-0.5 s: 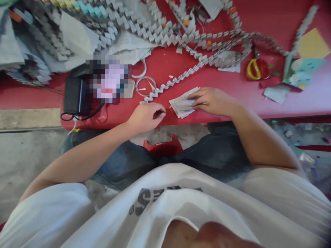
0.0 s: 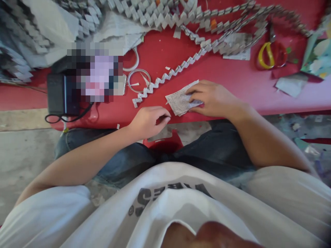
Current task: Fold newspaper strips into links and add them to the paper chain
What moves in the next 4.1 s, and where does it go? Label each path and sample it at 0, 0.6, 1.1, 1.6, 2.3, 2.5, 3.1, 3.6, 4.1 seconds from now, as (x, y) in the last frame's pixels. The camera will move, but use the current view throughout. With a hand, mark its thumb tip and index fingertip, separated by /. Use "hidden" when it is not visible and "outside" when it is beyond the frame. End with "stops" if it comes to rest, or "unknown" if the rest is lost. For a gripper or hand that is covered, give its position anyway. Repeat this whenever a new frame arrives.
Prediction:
newspaper strip: (183, 99) (174, 102) (174, 102) (174, 102) (184, 86) (176, 95) (170, 103) (161, 114) (159, 114)
left hand: (167, 118)/(169, 119) (164, 115)/(167, 103) (166, 110)/(168, 106) (166, 107)/(167, 107) (161, 92)/(161, 92) (156, 93)/(156, 85) (147, 99)/(154, 108) (165, 104)/(164, 102) (159, 99)/(164, 97)
right hand: (188, 109)/(188, 105) (175, 115)/(175, 105) (175, 117)/(175, 108) (175, 115)/(177, 107) (188, 91)/(192, 88) (179, 98)/(187, 93) (184, 92)/(185, 90) (168, 91)/(162, 99) (163, 101)/(156, 90)

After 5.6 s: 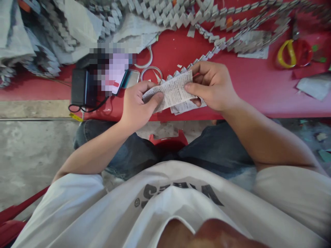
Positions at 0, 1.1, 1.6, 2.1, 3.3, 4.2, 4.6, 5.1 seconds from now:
newspaper strip: (172, 92) (181, 94) (180, 93) (176, 106) (176, 89) (177, 89) (176, 93) (175, 101)
left hand: (165, 93)/(159, 95) (158, 106)/(164, 103) (158, 108)/(174, 108) (176, 106)/(173, 113) (162, 88)/(154, 93) (163, 87)/(159, 92) (170, 100)/(168, 101) (170, 105)/(173, 108)
right hand: (178, 88)/(186, 84) (196, 84)/(204, 88) (184, 87)/(196, 70) (178, 98)/(177, 88) (182, 85)/(190, 84) (190, 81)/(191, 88) (186, 94)/(180, 89) (173, 102)/(173, 105)

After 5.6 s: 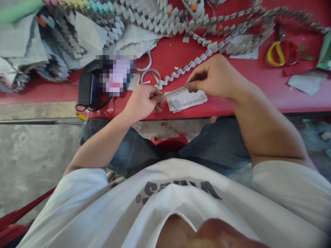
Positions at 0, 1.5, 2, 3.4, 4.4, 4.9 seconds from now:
left hand: (165, 96)/(162, 100) (169, 100)/(164, 98) (163, 97)/(161, 98) (166, 100)/(167, 98) (165, 99)/(170, 97) (158, 94)/(164, 94)
right hand: (182, 88)/(188, 88) (176, 100)/(177, 97) (173, 99)/(180, 98) (174, 98)/(171, 101) (173, 97)/(169, 98) (179, 90)/(176, 94)

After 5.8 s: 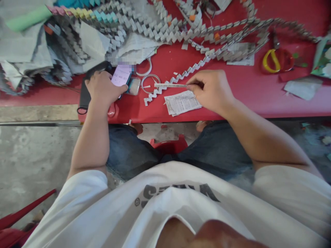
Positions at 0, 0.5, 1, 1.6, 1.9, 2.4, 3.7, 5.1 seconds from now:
newspaper strip: (174, 85) (173, 86) (174, 86) (172, 89) (171, 91) (169, 101) (159, 99) (165, 118)
left hand: (130, 85)/(113, 83) (132, 84)/(112, 79) (134, 84)/(112, 80) (133, 86)/(112, 76) (137, 85)/(119, 69) (162, 104)/(164, 102) (150, 95)/(152, 97) (150, 105)/(152, 112)
right hand: (185, 86)/(186, 89) (185, 87)/(185, 90) (185, 87)/(185, 89) (183, 89)/(184, 91) (182, 90)/(182, 92) (176, 100)/(175, 101) (166, 103)/(173, 104) (177, 106)/(179, 105)

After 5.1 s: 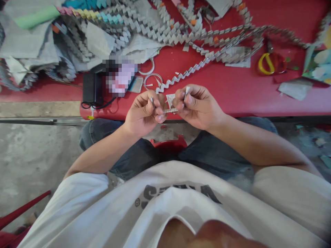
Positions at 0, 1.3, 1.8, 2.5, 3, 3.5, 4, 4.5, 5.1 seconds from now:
newspaper strip: (170, 110) (172, 108) (171, 109) (170, 109) (171, 110) (168, 104) (169, 106) (169, 108) (171, 113)
left hand: (159, 94)/(156, 106) (172, 110)/(169, 110) (170, 111)/(172, 111) (169, 110)/(166, 113) (176, 115)/(168, 115) (172, 102)/(166, 106) (168, 107)/(168, 110) (169, 108)/(166, 112) (179, 119)/(171, 115)
right hand: (182, 96)/(183, 99) (176, 111)/(178, 114) (177, 111)/(172, 109) (177, 110)/(176, 111) (173, 110)/(172, 111) (172, 108)/(172, 110) (174, 108)/(171, 108) (176, 110)/(175, 111) (175, 113)/(175, 113)

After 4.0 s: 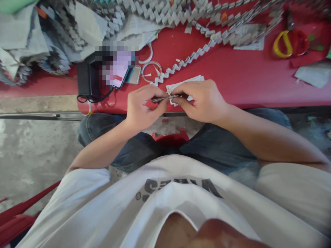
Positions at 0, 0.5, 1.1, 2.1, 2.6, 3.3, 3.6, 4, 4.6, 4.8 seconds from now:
newspaper strip: (168, 97) (168, 99) (170, 105) (171, 100) (173, 102) (175, 104) (176, 110) (175, 103) (173, 106) (174, 116)
left hand: (166, 99)/(167, 102) (168, 100)/(165, 104) (178, 111)/(170, 107) (170, 100)/(170, 101) (163, 104)/(176, 99) (167, 108)/(176, 103) (173, 113)/(177, 114) (170, 105)/(172, 102) (170, 108)/(165, 111) (174, 123)/(164, 124)
right hand: (174, 99)/(170, 99) (175, 101)/(175, 103) (174, 105)/(175, 105) (174, 107)/(170, 99) (175, 106)/(176, 104) (174, 108)/(179, 106) (177, 114)/(180, 113) (174, 110)/(176, 102) (178, 107)/(177, 107) (175, 119)/(180, 120)

